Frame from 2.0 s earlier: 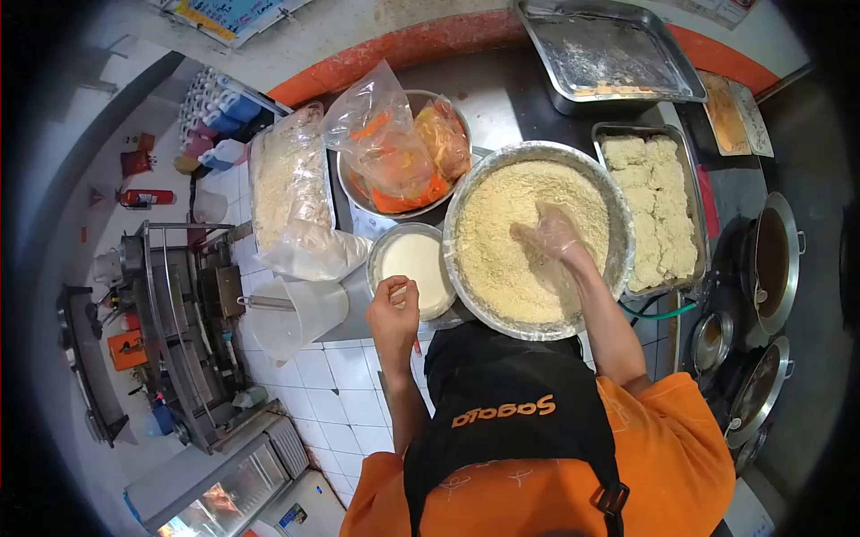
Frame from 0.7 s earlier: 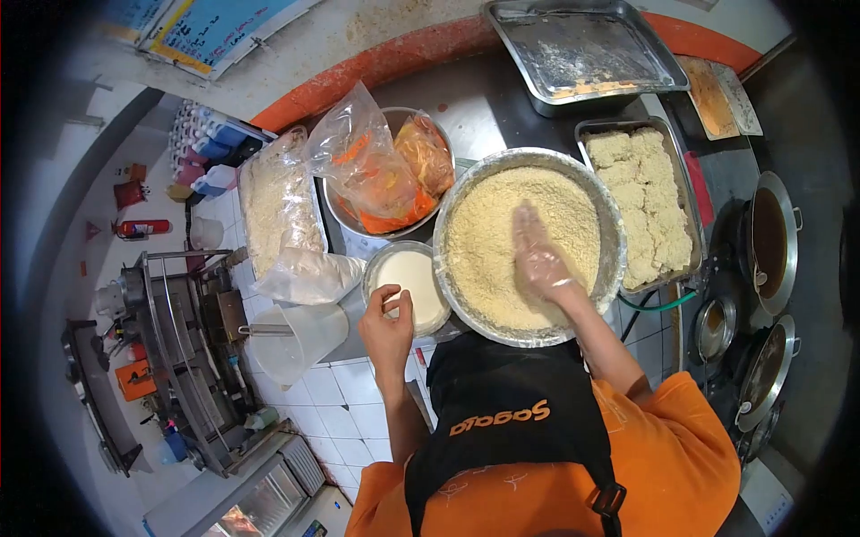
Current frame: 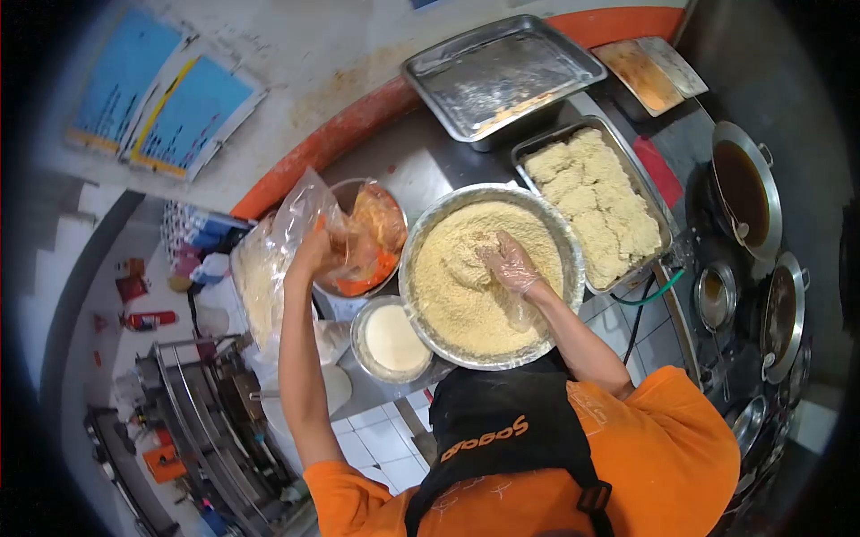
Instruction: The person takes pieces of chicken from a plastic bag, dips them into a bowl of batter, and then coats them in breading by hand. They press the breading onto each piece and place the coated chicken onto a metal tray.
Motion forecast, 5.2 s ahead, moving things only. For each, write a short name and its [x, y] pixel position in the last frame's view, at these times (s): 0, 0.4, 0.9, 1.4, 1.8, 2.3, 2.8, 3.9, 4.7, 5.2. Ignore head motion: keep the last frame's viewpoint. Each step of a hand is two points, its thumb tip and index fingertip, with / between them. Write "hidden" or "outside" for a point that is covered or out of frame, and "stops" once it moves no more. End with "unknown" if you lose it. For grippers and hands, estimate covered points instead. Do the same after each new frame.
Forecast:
chicken piece: [473, 258] [556, 178] [553, 169] [553, 169] [553, 169] [553, 169] hidden hidden hidden hidden
chicken piece: hidden hidden [335, 253] [368, 282] [399, 305] [401, 329] [378, 344] [372, 351] [378, 333] [463, 282]
left hand: [344, 248]/[351, 240] [367, 260]/[355, 252] [325, 256]/[327, 250] [341, 276]/[344, 267] [398, 318]/[385, 306] [384, 346]/[373, 335] [381, 349]/[380, 339] [361, 361]/[352, 357] [379, 337]/[360, 330] [425, 304]/[408, 300]
right hand: [479, 252]/[497, 230] [571, 169]/[572, 168] [584, 170]/[593, 172] [427, 264]/[419, 240] [400, 323]/[396, 302] [406, 339]/[403, 325] [429, 291]/[429, 276] [479, 290]/[464, 259] [473, 328]/[458, 291] [494, 303]/[502, 268]

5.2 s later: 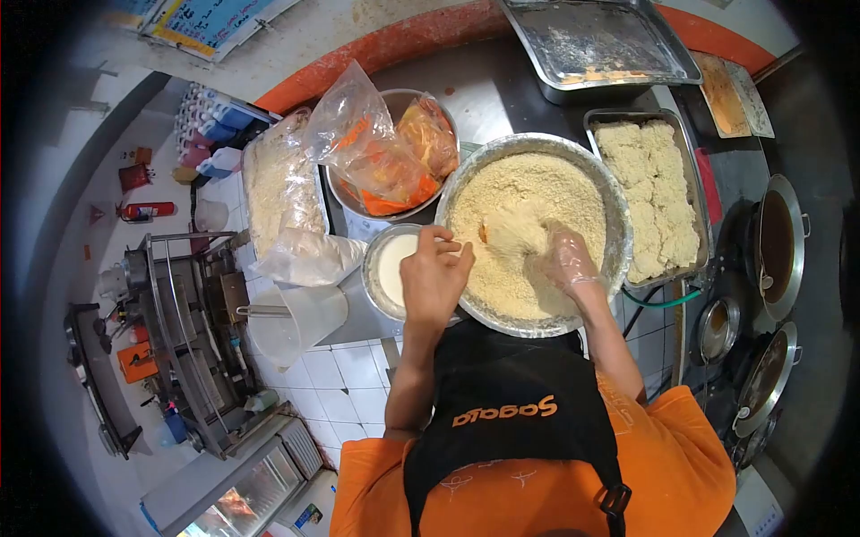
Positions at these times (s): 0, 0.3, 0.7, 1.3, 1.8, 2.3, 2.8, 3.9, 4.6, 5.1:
chicken piece: [505, 232] [510, 229] [521, 224] [543, 200] [522, 226] [525, 220] [549, 224] [637, 212] hidden hidden
chicken piece: hidden hidden hidden hidden hidden hidden hidden hidden [380, 169] [352, 167]
left hand: [466, 247]/[447, 237] [423, 258]/[408, 253] [401, 279]/[393, 278] [392, 287]/[384, 286] [405, 284]/[398, 283] [398, 289]/[390, 288] [366, 254]/[360, 246] [390, 170]/[378, 165] [384, 174]/[392, 164] [345, 168]/[342, 146]
right hand: [533, 265]/[549, 229] [517, 262]/[533, 240] [519, 237]/[512, 202] [526, 218]/[536, 191] [519, 280]/[537, 252] [521, 256]/[529, 232] [532, 221]/[554, 207] [662, 184]/[663, 190] [686, 208]/[686, 202] [579, 176]/[575, 152]

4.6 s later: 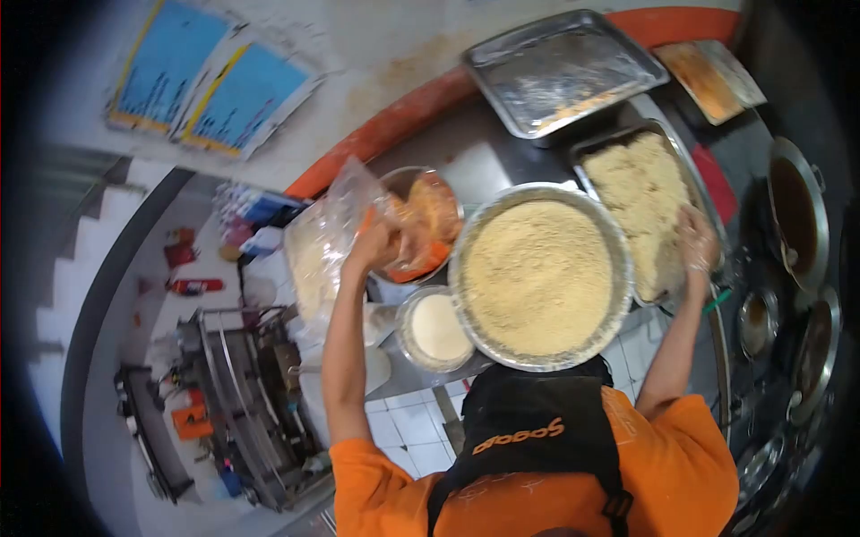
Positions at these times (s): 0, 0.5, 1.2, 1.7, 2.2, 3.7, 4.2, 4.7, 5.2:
chicken piece: [398, 242] [365, 247] [418, 322] [436, 298] [435, 314] [436, 335] [435, 327] [418, 339] [438, 303]
left hand: [402, 245]/[408, 235] [360, 249]/[354, 231] [418, 328]/[408, 316] [419, 331]/[410, 318] [428, 308]/[435, 305] [427, 336]/[421, 330] [424, 333]/[419, 329] [403, 347]/[392, 339] [437, 306]/[424, 298]
right hand: [682, 213]/[683, 206] [544, 219]/[541, 198] [419, 323]/[418, 313] [435, 290]/[434, 291] [437, 310]/[438, 304] [509, 273]/[507, 248] [522, 294]/[507, 267] [506, 288]/[483, 253] [542, 309]/[534, 285]

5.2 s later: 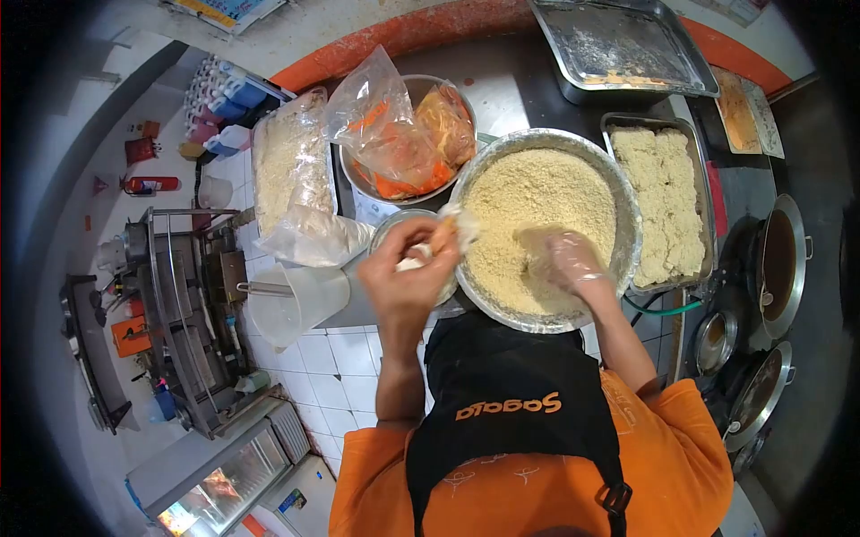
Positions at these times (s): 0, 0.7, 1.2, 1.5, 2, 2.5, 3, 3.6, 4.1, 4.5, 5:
clear plastic bag with orange marinade: [384, 128] [384, 128] [384, 128] [384, 128] [384, 128] [384, 128] [384, 128] [382, 133] [359, 124] [341, 127] [384, 132]
chicken piece: [451, 232] [519, 227] [543, 215] [549, 218] [534, 212] [534, 212] [543, 215] [525, 204] [678, 217] [665, 240] hidden
left hand: [449, 234]/[435, 222] [426, 246]/[417, 245] [399, 264]/[393, 263] [397, 273]/[392, 272] [402, 272]/[397, 270] [403, 268]/[398, 268] [378, 245]/[373, 240] [406, 166]/[417, 160] [407, 162]/[406, 149] [396, 166]/[389, 155] [374, 142]/[374, 137]
right hand: [542, 265]/[536, 237] [521, 256]/[541, 250] [542, 225]/[550, 191] [531, 213]/[549, 204] [535, 263]/[555, 234] [518, 273]/[536, 258] [544, 223]/[544, 190] [535, 199]/[540, 183] [693, 218]/[695, 208] [662, 225]/[663, 223] [700, 235]/[704, 231]

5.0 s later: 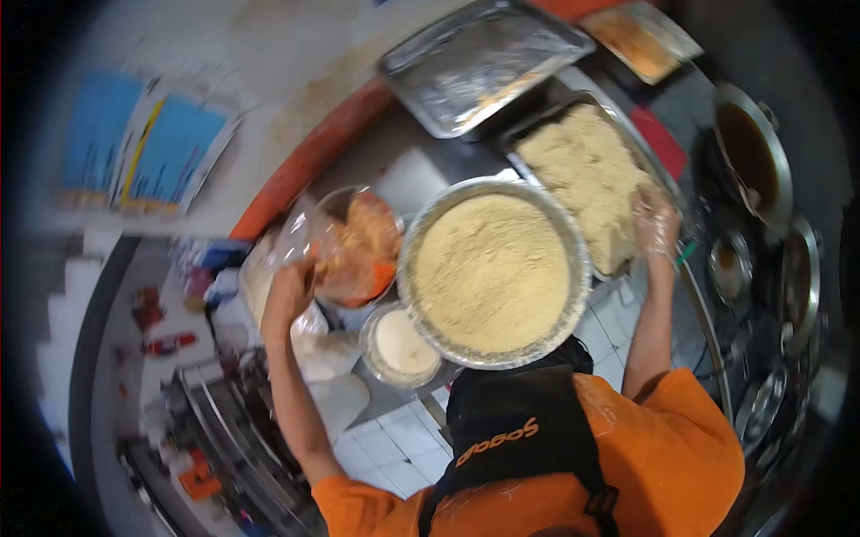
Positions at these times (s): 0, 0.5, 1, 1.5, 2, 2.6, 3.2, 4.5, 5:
chicken piece: [320, 273] [390, 298] [380, 345] [399, 348] [391, 355] [385, 354] [464, 282] [464, 281] [487, 259]
left hand: [317, 272]/[317, 266] [357, 312]/[363, 304] [374, 357]/[372, 348] [391, 353]/[385, 350] [378, 364]/[370, 358] [374, 358]/[365, 355] [419, 323]/[412, 321] [377, 361]/[375, 361] [378, 359]/[377, 360]
right hand: [637, 196]/[641, 188] [391, 305]/[390, 298] [416, 312]/[411, 298] [448, 294]/[429, 258] [491, 283]/[478, 263] [471, 312]/[451, 280] [495, 291]/[505, 266] [471, 303]/[471, 260] [500, 312]/[505, 289]

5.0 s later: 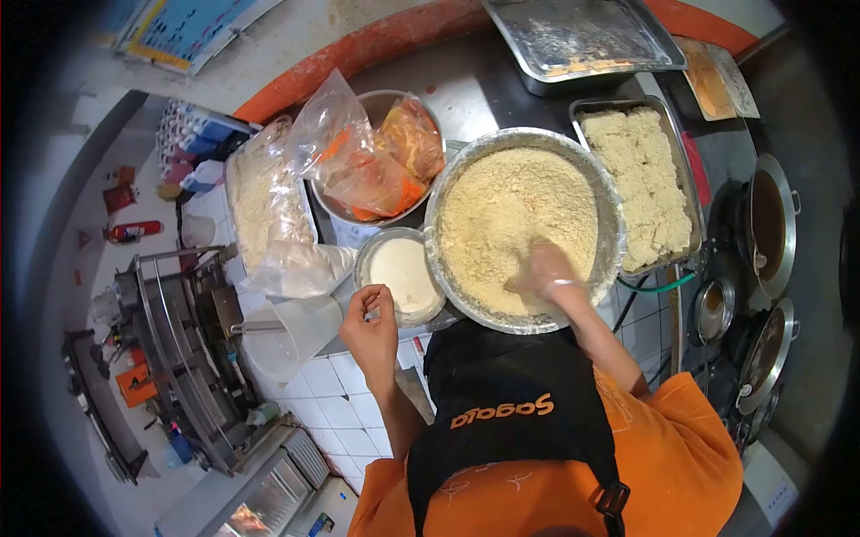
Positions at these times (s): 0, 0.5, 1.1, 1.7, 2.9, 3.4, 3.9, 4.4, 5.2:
chicken piece: [521, 215] [527, 214] [515, 208] [651, 229] hidden hidden hidden hidden hidden
chicken piece: hidden hidden hidden hidden [429, 235] [389, 280] [402, 284] [399, 281] [394, 282]
left hand: [384, 290]/[379, 290] [329, 222]/[326, 218] [374, 188]/[374, 169] [374, 185]/[368, 184] [416, 248]/[406, 227] [377, 284]/[366, 275] [407, 294]/[402, 277] [391, 283]/[382, 278] [395, 289]/[382, 279]
right hand: [518, 272]/[529, 251] [532, 237]/[524, 195] [529, 201]/[531, 188] [671, 223]/[667, 220] [451, 235]/[445, 227] [439, 258]/[433, 243] [504, 218]/[497, 209] [495, 263]/[482, 218] [494, 262]/[479, 223]

